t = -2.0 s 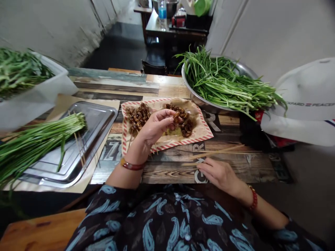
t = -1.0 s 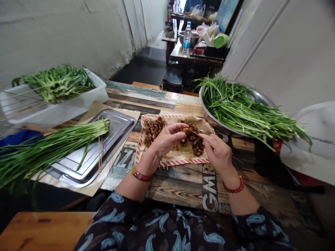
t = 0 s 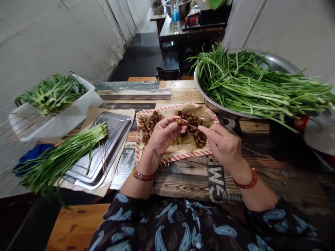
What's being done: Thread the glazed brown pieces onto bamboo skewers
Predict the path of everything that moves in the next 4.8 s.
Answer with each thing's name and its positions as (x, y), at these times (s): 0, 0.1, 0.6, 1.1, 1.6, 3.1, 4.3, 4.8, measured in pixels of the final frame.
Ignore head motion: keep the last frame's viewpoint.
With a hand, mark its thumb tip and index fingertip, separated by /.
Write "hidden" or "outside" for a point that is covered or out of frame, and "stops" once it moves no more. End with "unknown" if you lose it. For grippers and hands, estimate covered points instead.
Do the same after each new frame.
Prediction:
bamboo skewer: (220, 140) (220, 140) (220, 140) (219, 141) (219, 141) (210, 138) (203, 138) (204, 137)
glazed brown piece: (181, 122) (182, 122) (182, 123) (184, 125) (186, 127) (187, 127) (188, 130) (184, 128)
left hand: (179, 125)/(180, 119) (180, 125)/(180, 119) (180, 126)/(181, 120) (182, 127)/(182, 121) (187, 130)/(188, 125) (185, 129)/(188, 122) (188, 131)/(191, 126) (183, 127)/(185, 123)
right hand: (209, 135)/(197, 127) (209, 135)/(198, 127) (209, 135)/(197, 128) (208, 136)/(198, 129) (207, 136)/(198, 130) (204, 137)/(196, 134) (199, 137)/(196, 137) (202, 136)/(198, 137)

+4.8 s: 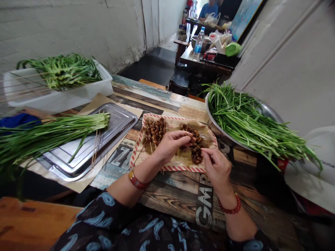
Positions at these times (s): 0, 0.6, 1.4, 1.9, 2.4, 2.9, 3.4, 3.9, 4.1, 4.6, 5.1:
bamboo skewer: (206, 153) (207, 151) (211, 150) (210, 149) (209, 149) (210, 150) stops
glazed brown piece: (192, 140) (195, 138) (200, 139) (200, 138) (199, 141) (197, 141) (200, 142) (200, 143) (200, 143) (201, 144) (200, 146)
glazed brown piece: hidden hidden hidden (180, 131) (182, 130) (186, 131) (182, 128) (184, 130) (185, 130) (186, 135) (188, 140)
left hand: (192, 139)/(193, 136) (194, 141)/(195, 132) (178, 137)/(175, 137) (179, 136)/(180, 135) (186, 133)/(182, 130) (187, 135)/(186, 128) (182, 131)/(182, 125) (183, 132)/(183, 126) (184, 133)/(184, 127) (186, 137)/(187, 132) (188, 141)/(190, 137)
right hand: (205, 153)/(200, 152) (206, 151)/(204, 152) (211, 149)/(209, 150) (210, 150)/(207, 151) (210, 151)/(207, 151) (209, 151)/(206, 151) (210, 152)/(206, 151) stops

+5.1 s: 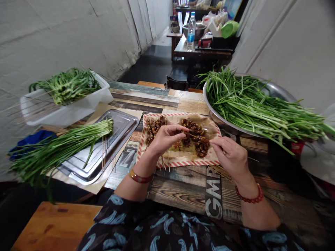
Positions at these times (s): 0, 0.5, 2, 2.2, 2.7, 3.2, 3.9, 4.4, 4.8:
bamboo skewer: (215, 143) (214, 140) (210, 142) (210, 142) (209, 143) (207, 144) (207, 143) (207, 143) (204, 144)
glazed brown piece: (200, 139) (201, 136) (197, 134) (197, 134) (196, 135) (196, 136) stops
glazed brown piece: (187, 135) (187, 130) stops
left hand: (187, 136)/(189, 132) (187, 134)/(189, 126) (186, 131)/(189, 125) (186, 131)/(188, 125) (187, 131)/(189, 127) (188, 132)/(190, 129) (184, 128)/(186, 124) (189, 134)/(191, 124) (189, 133)/(192, 128)
right hand: (213, 145)/(209, 144) (214, 142)/(211, 142) (211, 145)/(207, 144) (210, 145)/(207, 144) (210, 145)/(206, 145) (208, 146)/(204, 147) (207, 145)/(206, 144) (209, 144)/(206, 145) (206, 145)/(203, 145)

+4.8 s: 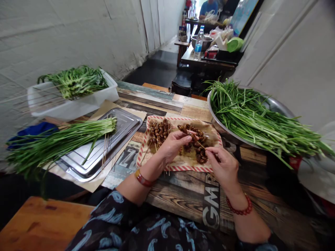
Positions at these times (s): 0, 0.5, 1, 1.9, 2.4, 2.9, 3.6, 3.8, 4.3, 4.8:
bamboo skewer: (206, 150) (207, 150) (207, 150) (208, 148) (208, 149) (207, 149) (216, 144) (218, 143) stops
glazed brown piece: (196, 141) (197, 141) (198, 141) (200, 141) (199, 142) (198, 141) (208, 136) stops
glazed brown piece: (190, 135) (190, 134) (192, 135) (185, 128) (185, 129) (189, 133) (201, 128) stops
left hand: (193, 138)/(196, 134) (193, 137)/(195, 134) (197, 141)/(200, 138) (183, 127)/(185, 123) (183, 128)/(185, 126) (190, 133)/(192, 131) (189, 133)/(191, 127) (189, 137)/(190, 133) (192, 139)/(193, 134) (195, 141)/(195, 139)
right hand: (208, 152)/(206, 152) (209, 152)/(206, 153) (209, 152)/(205, 153) (210, 151)/(207, 151) (210, 152)/(207, 152) (209, 152)/(206, 152) (217, 148)/(214, 147) (220, 146)/(217, 146) stops

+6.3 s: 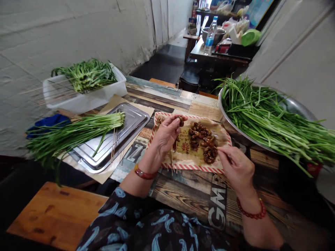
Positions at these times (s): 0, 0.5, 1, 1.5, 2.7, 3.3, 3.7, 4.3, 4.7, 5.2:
bamboo skewer: (218, 149) (219, 148) (219, 148) (219, 149) (216, 149) (215, 150) (214, 150) (213, 149) (213, 149) (210, 150)
glazed brown piece: (182, 120) (181, 122) (182, 123) (183, 123) (188, 127) (189, 128) (189, 128) (189, 125) (183, 122) (182, 122)
left hand: (181, 120)/(181, 117) (180, 121)/(178, 118) (181, 122)/(179, 118) (182, 123)/(181, 118) (188, 128)/(188, 123) (190, 129)/(190, 124) (191, 130)/(190, 125) (203, 143)/(206, 136) (200, 138)/(201, 133) (201, 139)/(203, 135)
right hand: (220, 153)/(216, 150) (221, 153)/(218, 150) (221, 153)/(218, 151) (220, 154)/(217, 151) (219, 153)/(215, 151) (218, 153)/(213, 152) (216, 152)/(212, 151) (215, 152)/(211, 151) (214, 152)/(210, 150) (213, 153)/(209, 152)

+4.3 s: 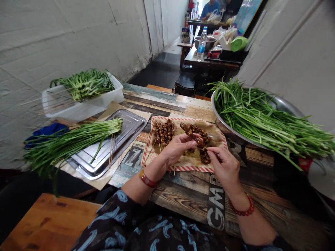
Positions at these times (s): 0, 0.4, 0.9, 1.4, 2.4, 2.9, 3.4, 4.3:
glazed brown piece: (184, 127) (178, 125) (177, 125) (178, 123) (179, 124) (179, 123) (178, 124) (181, 128)
left hand: (198, 144)/(201, 137) (194, 139)/(196, 134) (195, 140)/(197, 136) (196, 141)/(199, 134) (187, 132)/(188, 130) (191, 135)/(193, 133) (178, 125)/(181, 120) (181, 128)/(180, 128)

